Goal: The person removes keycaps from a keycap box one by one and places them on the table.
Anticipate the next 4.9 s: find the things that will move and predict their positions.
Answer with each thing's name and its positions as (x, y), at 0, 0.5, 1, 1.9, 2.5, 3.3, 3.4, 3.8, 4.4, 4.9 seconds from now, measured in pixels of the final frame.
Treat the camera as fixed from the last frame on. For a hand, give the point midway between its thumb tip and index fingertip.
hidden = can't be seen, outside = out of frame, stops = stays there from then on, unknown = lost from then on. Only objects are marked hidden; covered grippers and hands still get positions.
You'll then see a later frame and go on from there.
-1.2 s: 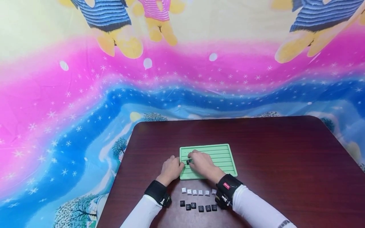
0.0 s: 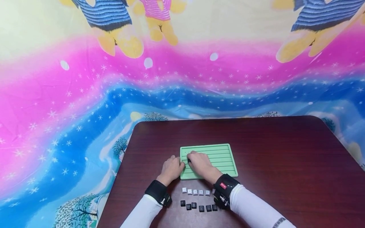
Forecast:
black keycap: (189, 160) (191, 161) (194, 163) (198, 167) (200, 169) (205, 172) (206, 173) (209, 175) (213, 176) (217, 180)
right hand: (192, 163) (194, 164) (197, 165) (201, 169) (204, 171) (208, 174) (208, 174) (211, 176) (215, 177) (219, 181)

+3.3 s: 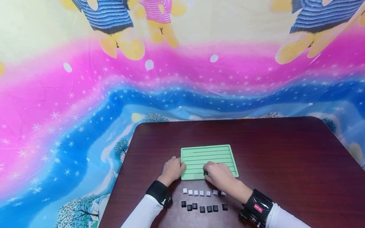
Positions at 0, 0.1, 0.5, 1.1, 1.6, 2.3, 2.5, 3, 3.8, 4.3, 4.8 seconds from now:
black keycap: (206, 173) (206, 173) (209, 176) (214, 177) (217, 180) (220, 184) (220, 185) (222, 188) (226, 192) (231, 194) (235, 198)
right hand: (208, 174) (209, 175) (211, 176) (216, 178) (219, 181) (222, 185) (222, 186) (224, 189) (229, 193) (233, 196) (237, 200)

